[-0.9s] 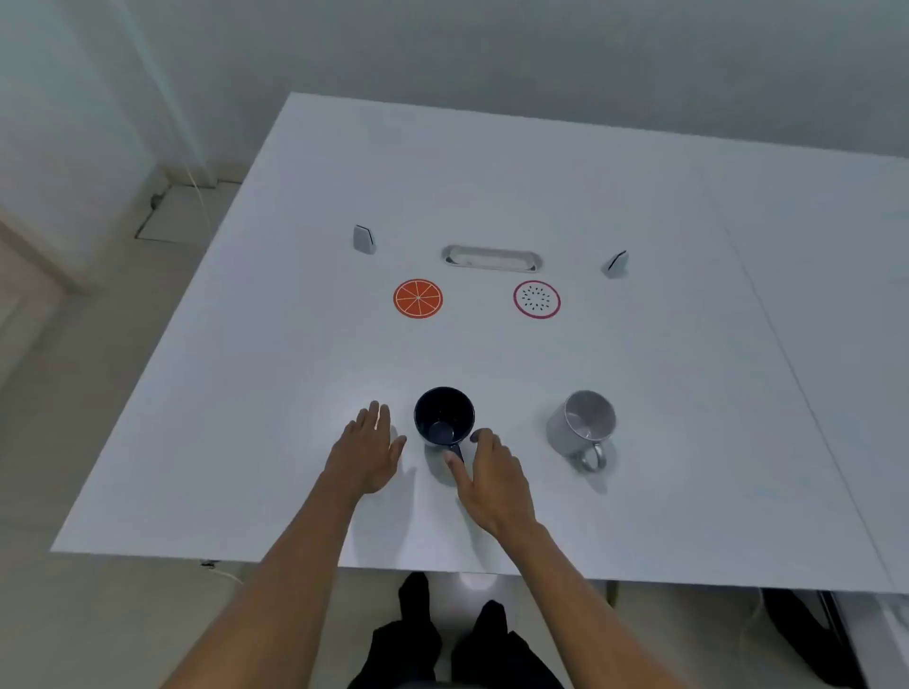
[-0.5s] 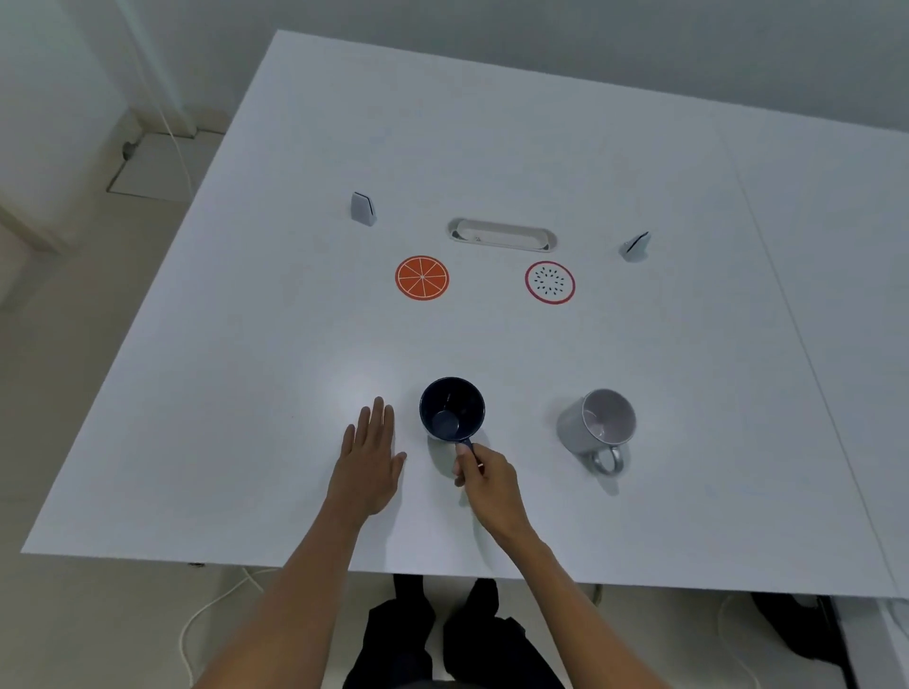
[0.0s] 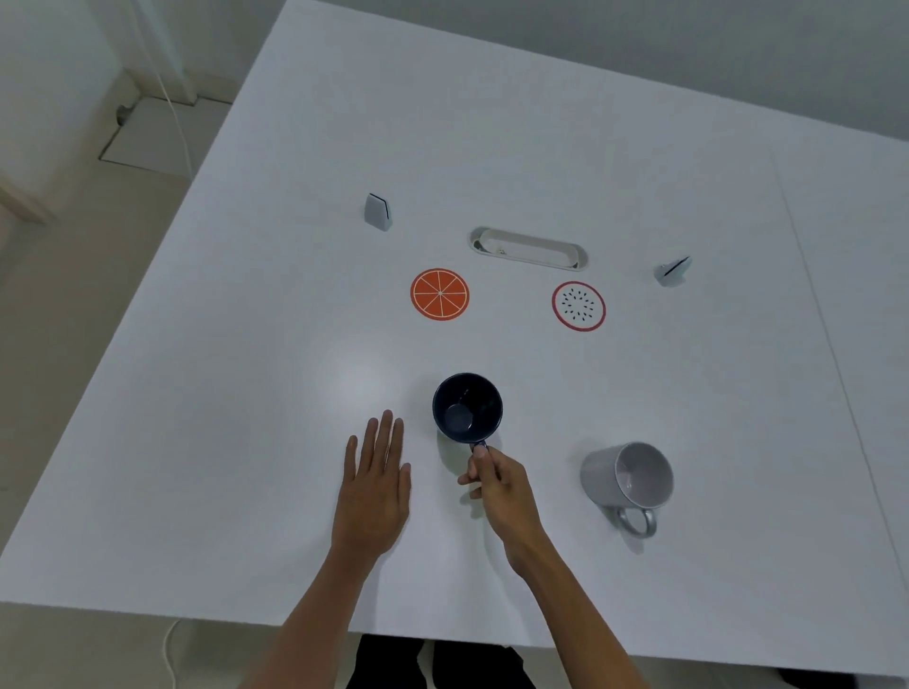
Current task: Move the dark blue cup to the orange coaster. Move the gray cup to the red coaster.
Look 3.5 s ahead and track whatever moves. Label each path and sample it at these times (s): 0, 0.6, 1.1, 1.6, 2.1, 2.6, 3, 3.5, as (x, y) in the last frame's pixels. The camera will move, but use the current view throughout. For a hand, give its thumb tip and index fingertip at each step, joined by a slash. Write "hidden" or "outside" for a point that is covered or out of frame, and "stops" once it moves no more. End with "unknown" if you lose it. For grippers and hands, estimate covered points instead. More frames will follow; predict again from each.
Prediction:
dark blue cup: (466, 411) (452, 270) stops
gray cup: (629, 479) (629, 479) (629, 479) (629, 479) (629, 479) (632, 475) (630, 459) (611, 347)
left hand: (401, 467)/(391, 426) (398, 440)/(391, 400) (397, 439)/(392, 397) (403, 445)/(391, 403) (467, 508)/(446, 460) (515, 506)/(488, 457) (515, 495)/(491, 445) (502, 454)/(495, 412)
right hand: (483, 440)/(472, 475) (463, 297)/(454, 324) (455, 292)/(443, 318) (491, 421)/(501, 394) (537, 527)/(547, 485) (645, 512)/(642, 523) (637, 492)/(635, 521) (618, 375)/(618, 400)

